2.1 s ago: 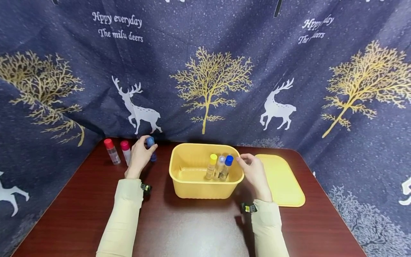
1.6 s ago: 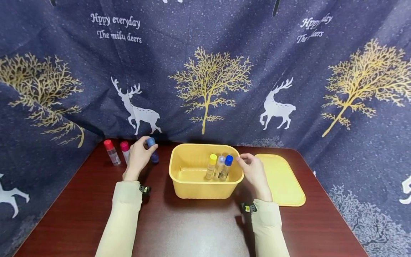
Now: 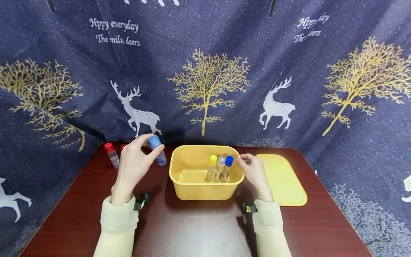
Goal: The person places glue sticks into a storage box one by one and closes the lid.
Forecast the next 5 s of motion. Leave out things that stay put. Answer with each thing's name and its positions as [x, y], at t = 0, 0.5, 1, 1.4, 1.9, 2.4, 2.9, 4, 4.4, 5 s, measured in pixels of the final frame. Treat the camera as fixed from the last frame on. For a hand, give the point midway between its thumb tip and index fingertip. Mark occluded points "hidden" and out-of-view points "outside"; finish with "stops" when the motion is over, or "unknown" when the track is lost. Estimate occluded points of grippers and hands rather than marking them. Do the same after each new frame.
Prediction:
glue stick with light blue cap: [158, 151] [166, 154] [185, 154] [196, 158] [198, 164] [203, 168] stops
left hand: [158, 142] [167, 146] [188, 146] [201, 150] [202, 159] [206, 162] [205, 163] [210, 157] [212, 151] [171, 145]

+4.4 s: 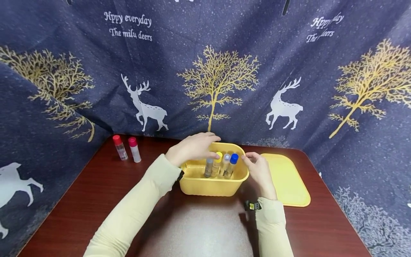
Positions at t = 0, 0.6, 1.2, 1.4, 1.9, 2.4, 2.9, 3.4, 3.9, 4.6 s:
frosted glue stick with crimson cap: [135, 150] [135, 150] [135, 150] [135, 150] [135, 150] [135, 150] [139, 150] [140, 152] [149, 147] [162, 137]
left hand: [219, 148] [179, 140] [154, 140] [148, 140] [140, 139] [137, 139] [136, 141] [138, 141] [145, 136] [155, 126]

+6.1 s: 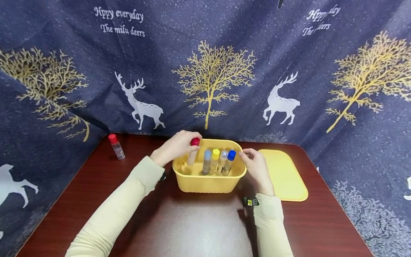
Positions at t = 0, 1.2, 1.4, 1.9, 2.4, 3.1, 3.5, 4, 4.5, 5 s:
frosted glue stick with crimson cap: [193, 152] [199, 162] stops
left hand: [200, 145] [202, 158] [202, 158] [202, 158] [203, 159] [205, 156] [200, 144] [169, 135] [137, 132] [118, 134]

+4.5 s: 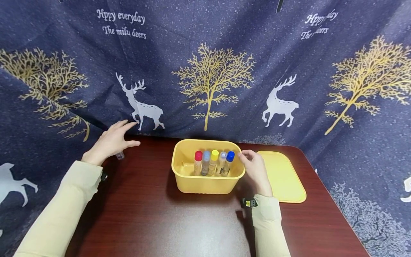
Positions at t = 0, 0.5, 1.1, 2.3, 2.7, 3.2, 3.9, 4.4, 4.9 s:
clear glue stick with red cap: [119, 154] [119, 154] [116, 147] [117, 146] [118, 147] [124, 140] [151, 130] [169, 131] [184, 144]
left hand: [137, 132] [119, 134] [115, 136] [115, 139] [115, 140] [121, 133] [149, 122] [170, 123] [186, 137]

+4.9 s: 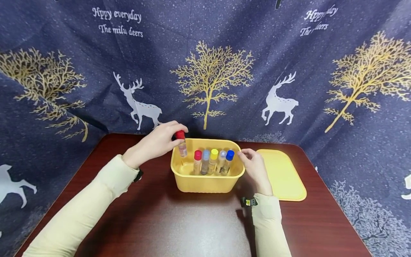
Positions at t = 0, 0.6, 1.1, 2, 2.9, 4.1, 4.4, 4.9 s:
clear glue stick with red cap: [182, 143] [187, 158] stops
left hand: [184, 137] [191, 152] [191, 155] [192, 157] [196, 149] [175, 149] [175, 152] [174, 154]

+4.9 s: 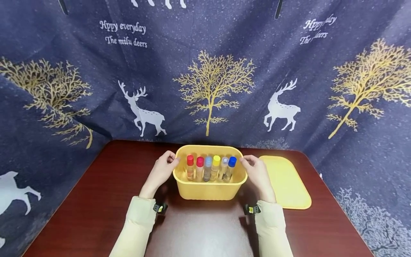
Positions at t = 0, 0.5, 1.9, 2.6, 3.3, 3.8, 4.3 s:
yellow plastic box lid: [285, 182] [285, 182] [284, 181] [279, 182] [274, 182] [278, 173] [301, 138]
right hand: [240, 159] [241, 158] [310, 201] unknown

